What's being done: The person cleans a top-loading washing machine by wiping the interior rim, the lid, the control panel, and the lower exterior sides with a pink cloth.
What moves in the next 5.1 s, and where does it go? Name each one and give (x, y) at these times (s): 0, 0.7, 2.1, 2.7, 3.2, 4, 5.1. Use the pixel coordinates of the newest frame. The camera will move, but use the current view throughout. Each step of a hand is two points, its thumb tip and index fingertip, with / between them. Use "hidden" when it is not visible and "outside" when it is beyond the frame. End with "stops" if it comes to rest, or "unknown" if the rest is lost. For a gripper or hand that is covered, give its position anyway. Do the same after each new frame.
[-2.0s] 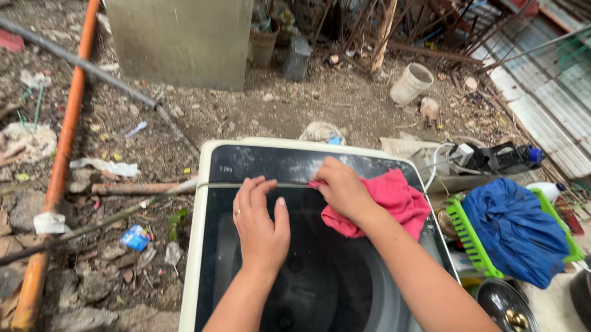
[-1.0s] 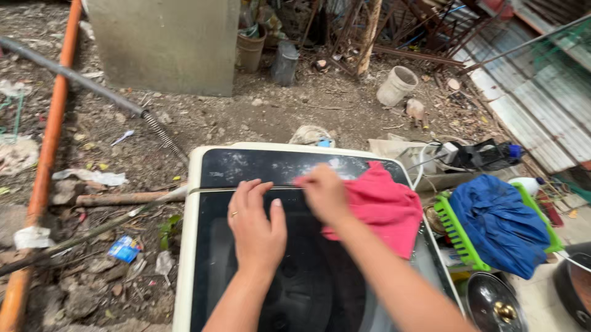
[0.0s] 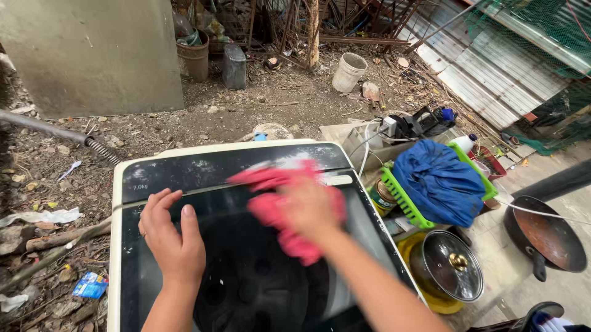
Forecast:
pink cloth: (288, 207) outside (351, 217) (279, 284) (342, 217) (320, 312) outside
left hand: (188, 209)/(177, 195) outside (341, 272)/(331, 249) (363, 273)/(355, 248) outside outside outside
right hand: (277, 199)/(281, 184) outside (342, 195)/(355, 175) (276, 326)/(268, 290) (313, 204)/(330, 183) (295, 312)/(305, 277) outside/(377, 326)

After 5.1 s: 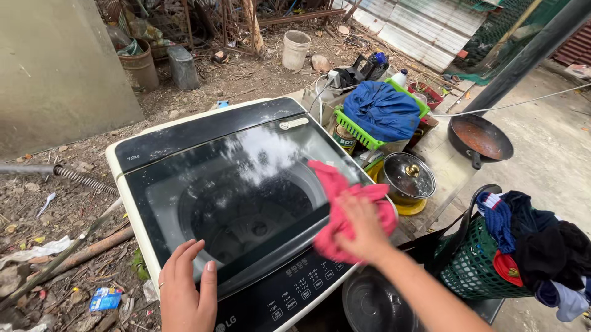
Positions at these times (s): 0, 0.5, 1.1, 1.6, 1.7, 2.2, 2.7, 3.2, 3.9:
pink cloth: (351, 212) (311, 232) (280, 244) (321, 244) (363, 218) (356, 228) (354, 234) (355, 234) (302, 273)
washing machine glass lid: (245, 198) (245, 198) (255, 187) (257, 194) (255, 193) (254, 192) (251, 194) (254, 191) (248, 193)
left hand: (211, 264)/(201, 244) (250, 285)/(243, 269) (236, 272)/(230, 265) (244, 276)/(237, 272) (241, 274)/(231, 270) (237, 275)/(232, 275) (236, 277)/(227, 277) (230, 281)/(224, 279) (229, 281)/(222, 280)
right hand: (338, 236)/(339, 198) (321, 253)/(309, 234) (288, 280)/(279, 268) (319, 245)/(317, 238) (368, 209)/(368, 208) (354, 221)/(358, 206) (359, 222)/(358, 204) (356, 214)/(359, 202) (293, 273)/(291, 254)

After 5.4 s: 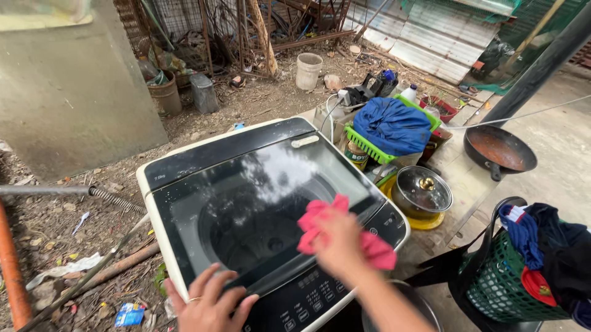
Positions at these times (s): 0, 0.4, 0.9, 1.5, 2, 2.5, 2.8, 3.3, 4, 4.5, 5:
pink cloth: (342, 232) (303, 246) (273, 204) (291, 139) (215, 157) (193, 175) (220, 281) (386, 226) (391, 212) (383, 214) (303, 145)
left hand: (251, 298)/(240, 288) (242, 262)/(236, 253) (217, 268)/(200, 251) (218, 266)/(192, 248) (220, 263)/(195, 246) (214, 265)/(186, 245) (228, 295)/(210, 271) (232, 300)/(218, 276) (376, 182)/(365, 166) (361, 197)/(348, 176) (374, 193)/(349, 171)
right hand: (322, 237)/(315, 223) (300, 263)/(290, 255) (250, 214)/(241, 205) (273, 132)/(279, 126) (204, 170)/(205, 171) (180, 194)/(179, 191) (189, 313)/(181, 306) (376, 248)/(379, 216) (392, 225)/(398, 197) (380, 227)/(380, 204) (295, 134)/(292, 130)

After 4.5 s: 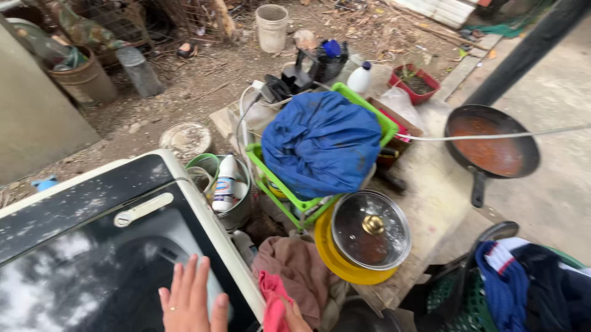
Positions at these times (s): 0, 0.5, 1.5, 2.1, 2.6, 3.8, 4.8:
pink cloth: (274, 302) (183, 176) outside outside outside outside outside
left hand: (222, 294)/(200, 260) (239, 293)/(199, 255) outside outside outside outside outside
right hand: (264, 330)/(275, 282) (163, 164)/(167, 153) outside outside outside outside outside

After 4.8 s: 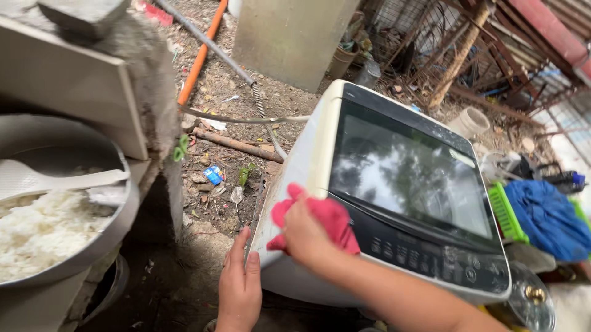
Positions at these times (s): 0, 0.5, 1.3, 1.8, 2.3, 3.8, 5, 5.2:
pink cloth: (319, 223) (434, 299) (506, 296) (474, 307) (459, 318) (354, 310) (326, 296) (365, 287)
left hand: (253, 254)/(243, 231) (336, 294)/(324, 267) (453, 274)/(454, 243) (459, 280)/(465, 252) (447, 294)/(460, 276) outside/(327, 319) (270, 323)/(260, 299) (259, 322)/(250, 298)
right hand: (290, 252)/(298, 245) (437, 322)/(422, 310) (485, 298)/(535, 289) (426, 285)/(429, 282) (455, 306)/(444, 288) (365, 303)/(359, 290) (330, 284)/(334, 278) (339, 279)/(342, 274)

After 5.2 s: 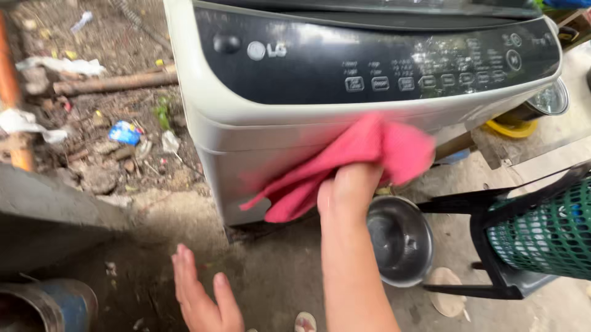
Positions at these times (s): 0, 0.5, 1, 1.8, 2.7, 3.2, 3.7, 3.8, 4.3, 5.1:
pink cloth: (351, 161) (248, 216) (247, 216) (249, 216) (274, 205) (453, 137) (309, 178) (379, 140) (582, 55) (382, 5)
left hand: (222, 284)/(188, 263) (172, 295)/(134, 276) (153, 296)/(114, 278) (189, 263)/(154, 241) (233, 244)/(225, 218) (298, 223)/(290, 192) (320, 216)/(290, 190) (336, 210)/(300, 184) (525, 167)/(514, 138) (464, 153)/(421, 129)
right hand: (313, 170)/(316, 161) (253, 191)/(256, 183) (224, 193)/(232, 180) (219, 197)/(228, 185) (239, 186)/(253, 177) (478, 71)/(451, 86) (373, 120)/(387, 97) (379, 115)/(392, 90) (545, 33)/(564, 2) (318, 61)/outside

